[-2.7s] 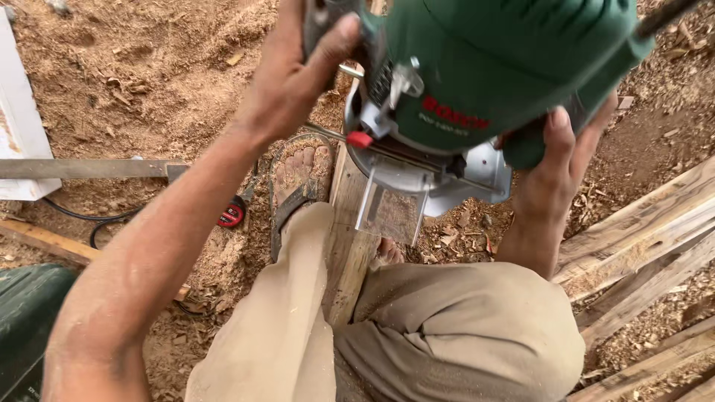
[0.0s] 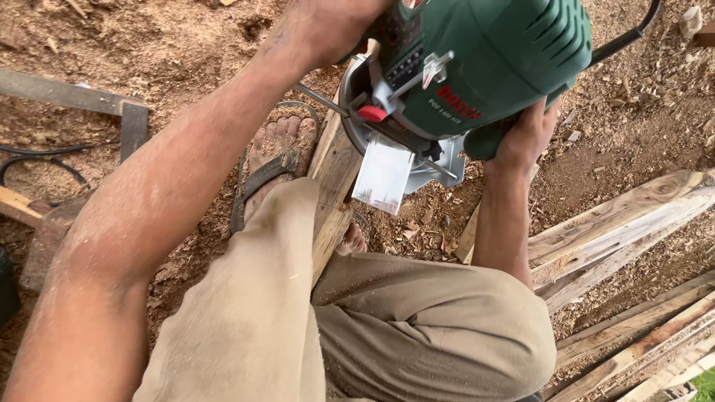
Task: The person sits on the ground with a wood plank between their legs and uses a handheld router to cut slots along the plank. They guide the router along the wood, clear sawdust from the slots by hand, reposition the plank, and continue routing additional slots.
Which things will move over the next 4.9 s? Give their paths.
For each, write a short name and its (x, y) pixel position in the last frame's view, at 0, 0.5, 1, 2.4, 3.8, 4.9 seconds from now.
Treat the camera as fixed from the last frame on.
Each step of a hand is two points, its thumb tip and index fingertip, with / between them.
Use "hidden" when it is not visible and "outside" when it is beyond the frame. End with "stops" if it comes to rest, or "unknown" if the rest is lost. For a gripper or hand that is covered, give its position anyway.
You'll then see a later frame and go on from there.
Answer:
green Bosch plunge router: (460, 76) (456, 97) (454, 95) (453, 80) (430, 70) (426, 74)
left hand: (383, 12)/(384, 6) (389, 26)/(376, 24) (404, 44)/(387, 11) (399, 32)/outside (378, 1)/outside outside
right hand: (545, 84)/(537, 66) (540, 109)/(539, 88) (537, 109)/(545, 85) (541, 96)/(552, 68) (518, 78)/(519, 64) (518, 80)/(518, 65)

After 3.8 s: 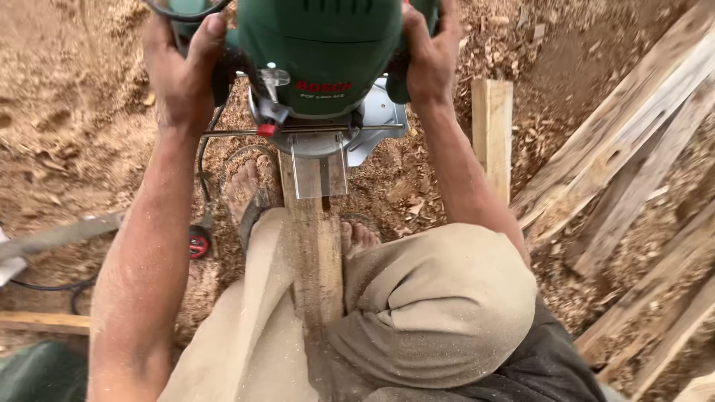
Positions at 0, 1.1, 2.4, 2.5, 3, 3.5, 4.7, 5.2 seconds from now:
green Bosch plunge router: (320, 58) (316, 64) (317, 78) (317, 81) (321, 64) (324, 57) (328, 70) (330, 85)
left hand: (218, 33)/(209, 3) (214, 30)/(202, 21) (218, 58)/(205, 31) (219, 60)/(205, 35) (221, 46)/(203, 15) (225, 38)/(205, 4) (231, 42)/(221, 24) (233, 62)/(223, 52)
right hand: (409, 17)/(410, 3) (403, 20)/(402, 5) (403, 42)/(406, 9) (404, 43)/(408, 11) (408, 26)/outside (412, 18)/outside (421, 23)/(420, 7) (416, 41)/(415, 26)

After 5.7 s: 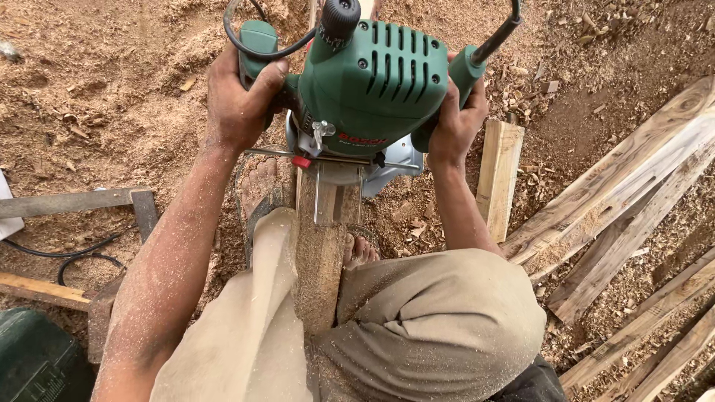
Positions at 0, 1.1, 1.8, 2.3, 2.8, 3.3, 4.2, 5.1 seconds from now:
green Bosch plunge router: (362, 100) (370, 77) (363, 98) (367, 104) (361, 103) (361, 93) (365, 64) (362, 96)
left hand: (280, 68)/(272, 55) (284, 38)/(275, 25) (283, 62)/(280, 52) (285, 65)/(278, 56) (278, 64)/(273, 52) (275, 57)/(272, 46) (278, 25)/(278, 20) (281, 56)/(273, 51)
right hand: (446, 83)/(450, 60) (456, 56)/(459, 33) (451, 71)/(455, 55) (451, 81)/(453, 64) (447, 83)/(455, 56) (446, 74)/(454, 49) (453, 45)/(456, 19) (450, 67)/(456, 51)

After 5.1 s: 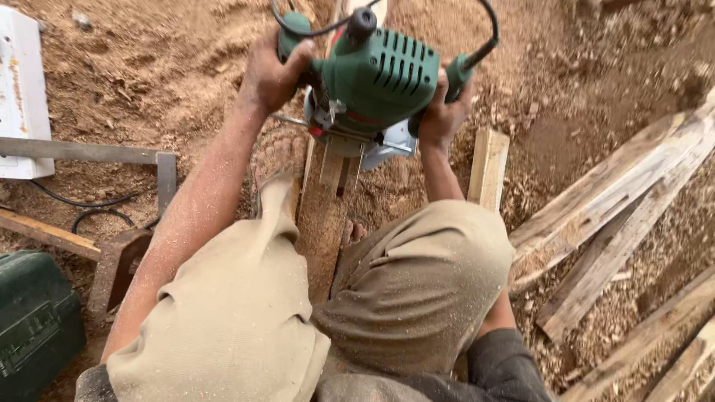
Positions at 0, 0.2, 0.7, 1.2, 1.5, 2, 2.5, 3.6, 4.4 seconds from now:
green Bosch plunge router: (369, 89) (370, 88) (366, 95) (370, 95) (365, 84) (371, 68) (369, 81) (365, 102) (367, 73)
left hand: (307, 46)/(300, 49) (310, 46)/(302, 41) (306, 55)/(298, 50) (308, 56)/(304, 44) (305, 42)/(300, 30) (316, 25)/(305, 18) (317, 36)/(309, 45) (308, 60)/(302, 72) (314, 24)/(309, 31)
right hand: (442, 69)/(447, 60) (443, 69)/(443, 62) (440, 81)/(441, 71) (441, 82)/(447, 67) (441, 67)/(449, 48) (445, 39)/(449, 26) (448, 51)/(448, 42) (438, 82)/(444, 68) (445, 50)/(454, 34)

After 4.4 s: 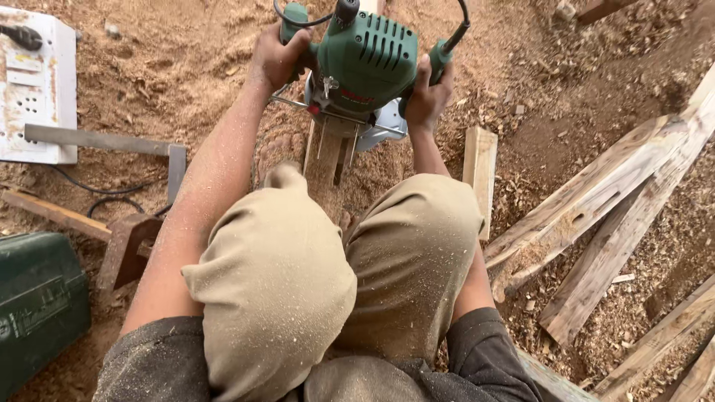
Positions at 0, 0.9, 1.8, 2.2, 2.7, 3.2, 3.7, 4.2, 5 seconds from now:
green Bosch plunge router: (360, 69) (358, 93) (358, 101) (359, 86) (363, 56) (364, 52) (363, 59) (361, 77) (356, 103)
left hand: (313, 27)/(310, 36) (310, 50)/(304, 61) (308, 61)/(298, 74) (310, 44)/(303, 54) (313, 16)/(308, 35) (313, 8)/(309, 33) (311, 20)/(310, 36) (311, 38)/(305, 50) (307, 70)/(300, 82)
right hand: (426, 46)/(435, 35) (422, 60)/(430, 52) (421, 77)/(433, 65) (424, 59)/(433, 48) (428, 29)/(430, 28) (430, 25)/(428, 28) (427, 33)/(432, 27) (424, 52)/(433, 42) (423, 72)/(430, 62)

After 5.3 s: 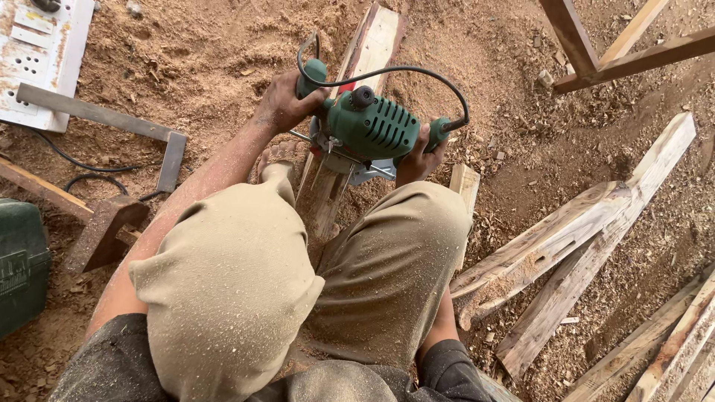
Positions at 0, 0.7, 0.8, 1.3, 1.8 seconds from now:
green Bosch plunge router: (364, 130) (362, 129) (362, 128) (372, 105) (373, 105)
left hand: (325, 92)/(312, 98) (321, 87)/(311, 94) (323, 84)/(310, 94) (331, 63)/(326, 73) (328, 65)/(320, 80)
right hand: (432, 116)/(440, 107) (429, 113)/(435, 105) (429, 113)/(437, 105) (434, 92)/(442, 84) (431, 102)/(423, 93)

